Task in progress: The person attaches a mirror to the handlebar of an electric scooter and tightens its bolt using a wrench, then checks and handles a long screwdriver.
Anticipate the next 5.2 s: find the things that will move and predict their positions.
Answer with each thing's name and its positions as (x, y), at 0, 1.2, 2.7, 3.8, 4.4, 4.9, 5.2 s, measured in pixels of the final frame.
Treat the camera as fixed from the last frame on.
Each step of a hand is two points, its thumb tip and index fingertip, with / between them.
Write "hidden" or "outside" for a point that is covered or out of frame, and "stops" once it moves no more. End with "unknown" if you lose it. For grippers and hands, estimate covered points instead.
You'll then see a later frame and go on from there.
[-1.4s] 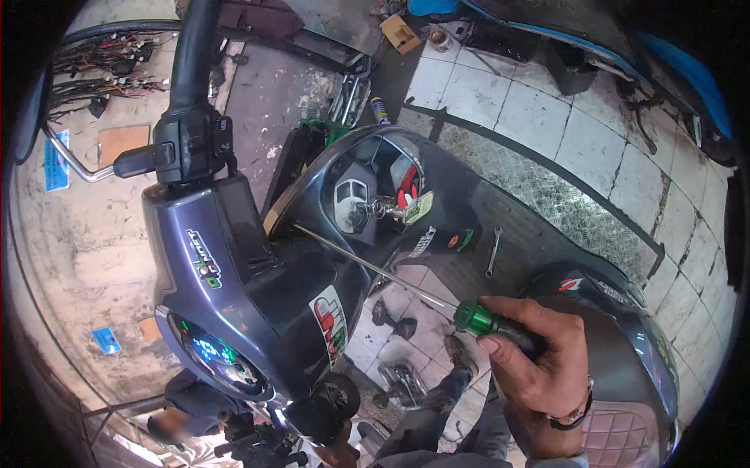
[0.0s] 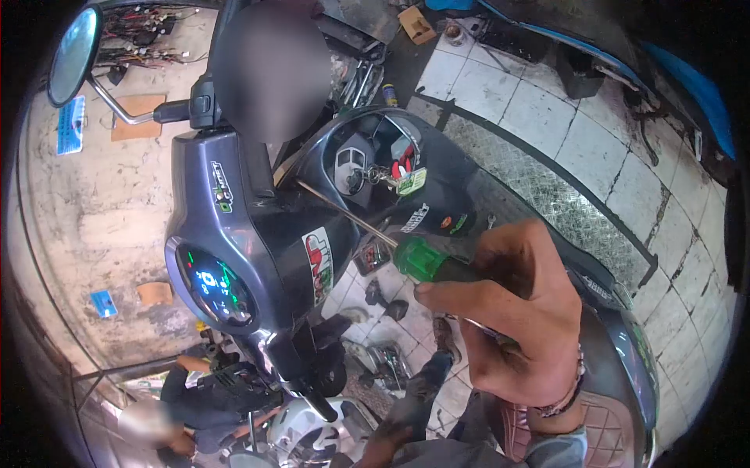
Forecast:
long screwdriver with green and black handle: (393, 245) (411, 251) (418, 254) (430, 233) (439, 234) (480, 249) (510, 272)
left hand: (392, 405)/(378, 391) (353, 221)/(378, 204) (355, 221)/(373, 200) (346, 211)/(353, 179) (355, 215)/(355, 183) (364, 225)/(394, 189) (379, 234)/(403, 202)
right hand: (461, 314)/(444, 271) (482, 320)/(486, 263) (491, 329)/(507, 269) (518, 282)/(529, 239) (523, 282)/(534, 236) (569, 303)/(585, 246) (594, 334)/(608, 270)

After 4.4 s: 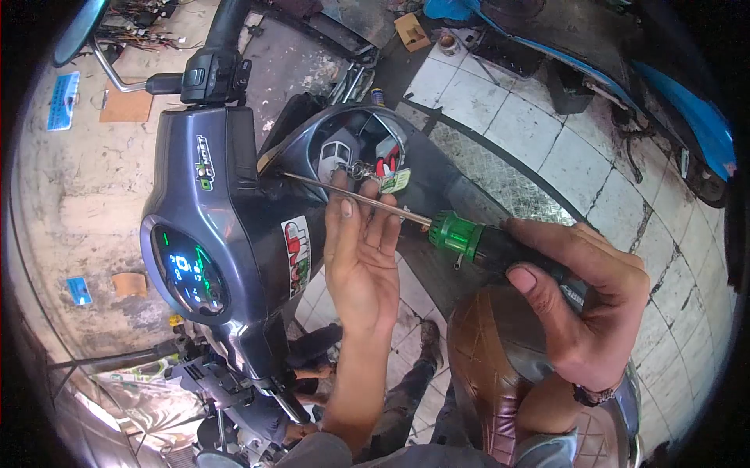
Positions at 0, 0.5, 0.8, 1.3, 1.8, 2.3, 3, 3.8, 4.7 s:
long screwdriver with green and black handle: (427, 222) (467, 239) (497, 265) (519, 238) (478, 315) (315, 419) (315, 456) (335, 402) (237, 342)
left hand: (338, 205)/(339, 174) (346, 217)/(379, 183) (360, 230)/(386, 200) (383, 290)/(392, 285) (386, 364)/(396, 360) (297, 398)/(299, 385) (268, 334)/(272, 337) (238, 218)/(242, 223) (260, 97)/(257, 101)
right hand: (512, 274)/(523, 228) (561, 295)/(574, 240) (587, 326)/(597, 266) (605, 287)/(610, 244) (545, 333)/(575, 288) (304, 426)/(317, 407) (283, 406)/(325, 404) (378, 417)/(380, 401) (239, 387)/(251, 381)

